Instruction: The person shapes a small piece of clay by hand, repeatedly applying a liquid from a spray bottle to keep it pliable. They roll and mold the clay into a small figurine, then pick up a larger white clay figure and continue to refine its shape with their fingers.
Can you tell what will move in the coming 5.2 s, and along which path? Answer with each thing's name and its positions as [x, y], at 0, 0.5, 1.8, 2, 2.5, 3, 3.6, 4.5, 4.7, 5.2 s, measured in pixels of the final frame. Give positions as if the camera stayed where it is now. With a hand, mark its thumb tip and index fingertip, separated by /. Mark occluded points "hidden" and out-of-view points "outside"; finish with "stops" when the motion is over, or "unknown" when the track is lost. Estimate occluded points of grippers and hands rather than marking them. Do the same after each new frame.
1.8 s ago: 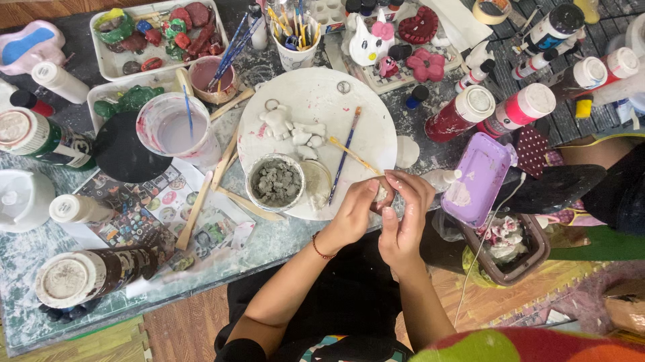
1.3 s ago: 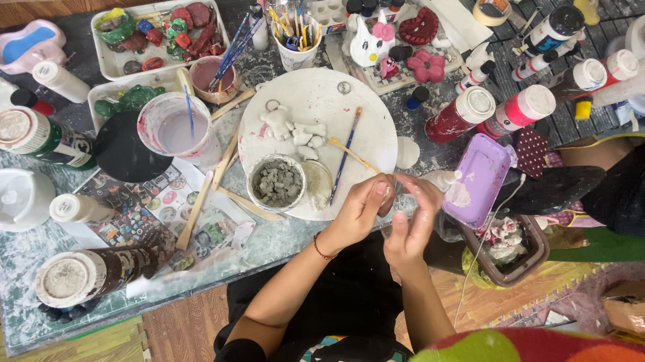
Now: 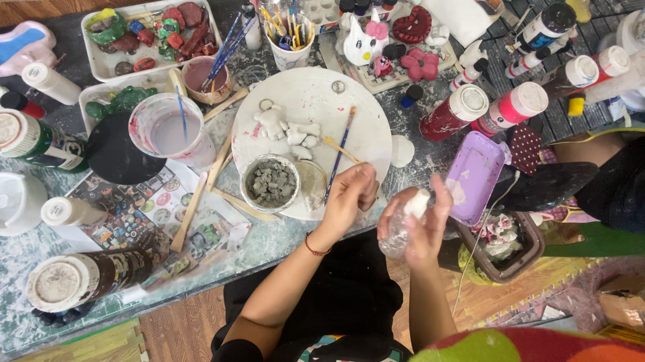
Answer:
small clear spray bottle: [402, 225] [397, 223] [396, 224] [395, 224] [398, 224] [395, 222] [390, 224] stops
small piece of pale clay: hidden hidden [366, 170] [369, 174] [382, 182] [376, 181] [381, 187] hidden hidden [367, 193]
left hand: [365, 167]/[363, 190] [365, 168]/[372, 187] [365, 168]/[371, 186] [361, 172]/[375, 186] [390, 189]/[397, 185] [370, 182]/[383, 190] [382, 183]/[387, 192] [371, 196]/[376, 209] [372, 187]/[375, 204] [362, 184]/[368, 198]
right hand: [408, 214]/[436, 173] [401, 209]/[418, 177] [397, 215]/[413, 176] [396, 215]/[411, 176] [401, 214]/[416, 175] [396, 211]/[411, 174] [390, 216]/[403, 177] [388, 219]/[398, 180] [384, 220]/[394, 181] [387, 216]/[398, 178]

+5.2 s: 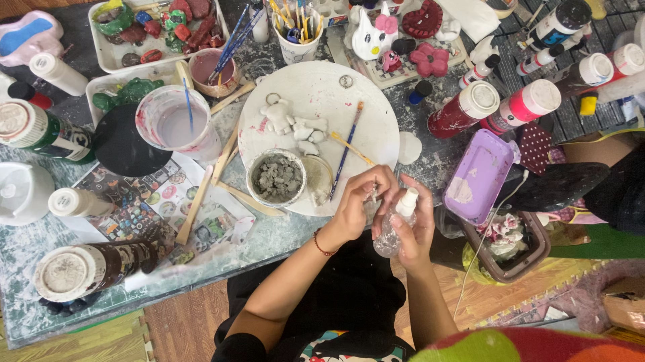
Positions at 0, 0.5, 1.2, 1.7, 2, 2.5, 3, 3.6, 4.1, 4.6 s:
small clear spray bottle: [394, 225] [398, 220] [408, 222] [400, 219] [402, 222] [401, 224] [400, 212] [382, 197] [434, 186] [435, 181]
small piece of pale clay: [374, 191] [371, 178] [370, 185] [370, 180] [371, 175] [372, 167] [370, 169] [367, 166] [366, 161] [359, 158]
left hand: [369, 182]/[374, 196] [365, 167]/[382, 178] [362, 177]/[377, 189] [365, 173]/[374, 187] [368, 174]/[374, 188] [374, 168]/[391, 172] [355, 158]/[390, 162] [361, 165]/[387, 158] [355, 155]/[377, 158] [355, 155]/[373, 156]
right hand: [394, 215]/[405, 177] [400, 210]/[431, 175] [427, 213]/[434, 177] [393, 207]/[424, 182] [398, 209]/[426, 179] [400, 219]/[426, 182] [378, 205]/[406, 188] [370, 194]/[391, 179] [426, 180]/[472, 175] [410, 178]/[472, 177]

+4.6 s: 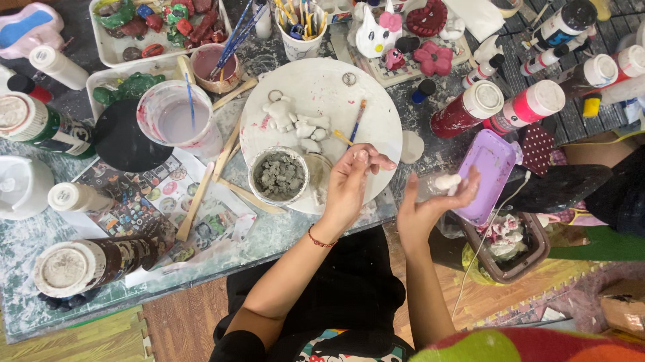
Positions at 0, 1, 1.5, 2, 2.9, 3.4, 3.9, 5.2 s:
small piece of pale clay: [364, 156] [402, 180] [431, 176] [396, 171] [393, 165] [379, 160] [391, 172] [395, 178]
left hand: [360, 153]/[378, 154] [382, 168]/[410, 166] [406, 182]/[418, 169] [386, 166]/[420, 155] [389, 168]/[415, 165] [376, 161]/[386, 178] [384, 171]/[400, 174] [393, 176]/[401, 173]
right hand: [414, 177]/[477, 177] [395, 185]/[405, 173] [443, 179]/[438, 172] [402, 178]/[412, 175] [388, 176]/[404, 167] [401, 185]/[430, 178] [384, 181]/[394, 157] [390, 188]/[398, 160]

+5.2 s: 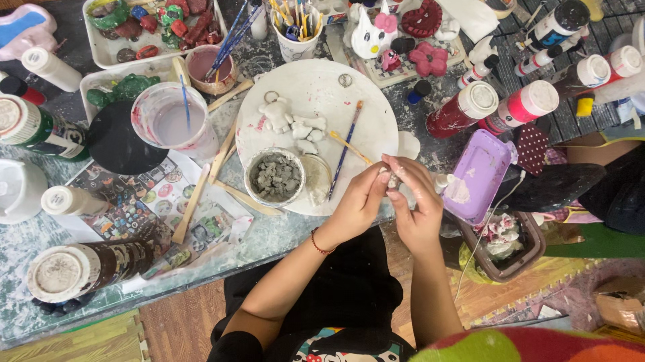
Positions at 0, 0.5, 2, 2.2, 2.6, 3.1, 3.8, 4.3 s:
left hand: [388, 177]/[396, 173] [374, 180]/[400, 178] [386, 175]/[390, 192] [390, 185]/[398, 182] [364, 174]/[401, 185] [386, 179]/[394, 193] [375, 175]/[399, 183] [388, 178]/[398, 177]
right hand: [385, 189]/[392, 161] [388, 192]/[392, 170] [404, 202]/[413, 160] [396, 196]/[399, 166] [394, 193]/[386, 177] [422, 201]/[410, 168] [384, 193]/[393, 163] [402, 193]/[390, 169]

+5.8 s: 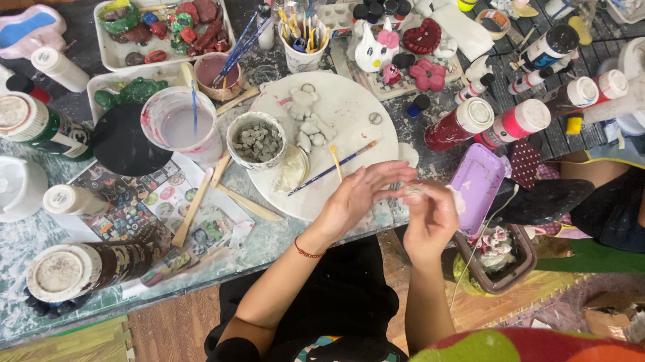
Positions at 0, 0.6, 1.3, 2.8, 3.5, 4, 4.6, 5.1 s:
small piece of pale clay: [411, 191] [388, 185] [381, 189] [375, 181] [385, 180] [379, 180] [372, 176] hidden
left hand: [361, 168]/[405, 166] [387, 188]/[398, 167] [375, 186]/[387, 182] [366, 180]/[374, 175] [378, 185]/[398, 172] [371, 178]/[391, 176] [372, 185]/[375, 167] [371, 187]/[371, 157]
right hand: [414, 196]/[419, 189] [392, 194]/[391, 179] [383, 194]/[389, 188] [397, 186]/[389, 184] [395, 182]/[398, 179] [411, 183]/[414, 178] [407, 189]/[409, 187] [388, 193]/[399, 186]

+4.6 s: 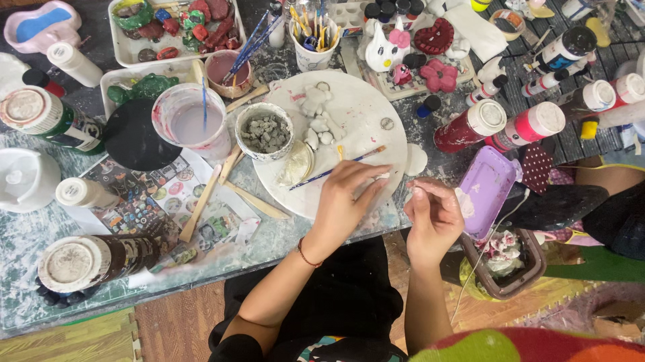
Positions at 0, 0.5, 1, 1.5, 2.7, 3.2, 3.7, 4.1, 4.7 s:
small clear spray bottle: [439, 196] [439, 196] [439, 196] [439, 196] [439, 196] [437, 207] [401, 217] [399, 216] [443, 197]
small piece of pale clay: [383, 176] hidden hidden hidden [388, 188] [394, 181] [389, 170] stops
left hand: [383, 186]/[387, 167] [382, 187]/[383, 157] [340, 158]/[389, 139] [363, 175]/[397, 149] [387, 188]/[390, 181] [387, 189]/[394, 175] [376, 173]/[389, 165] stops
right hand: [418, 191]/[420, 188] [398, 194]/[409, 187] [374, 204]/[376, 196] [381, 196]/[387, 189] [459, 206]/[501, 208] [435, 200]/[495, 175] [382, 211]/[414, 189] [379, 210]/[410, 192] [431, 187]/[474, 182]

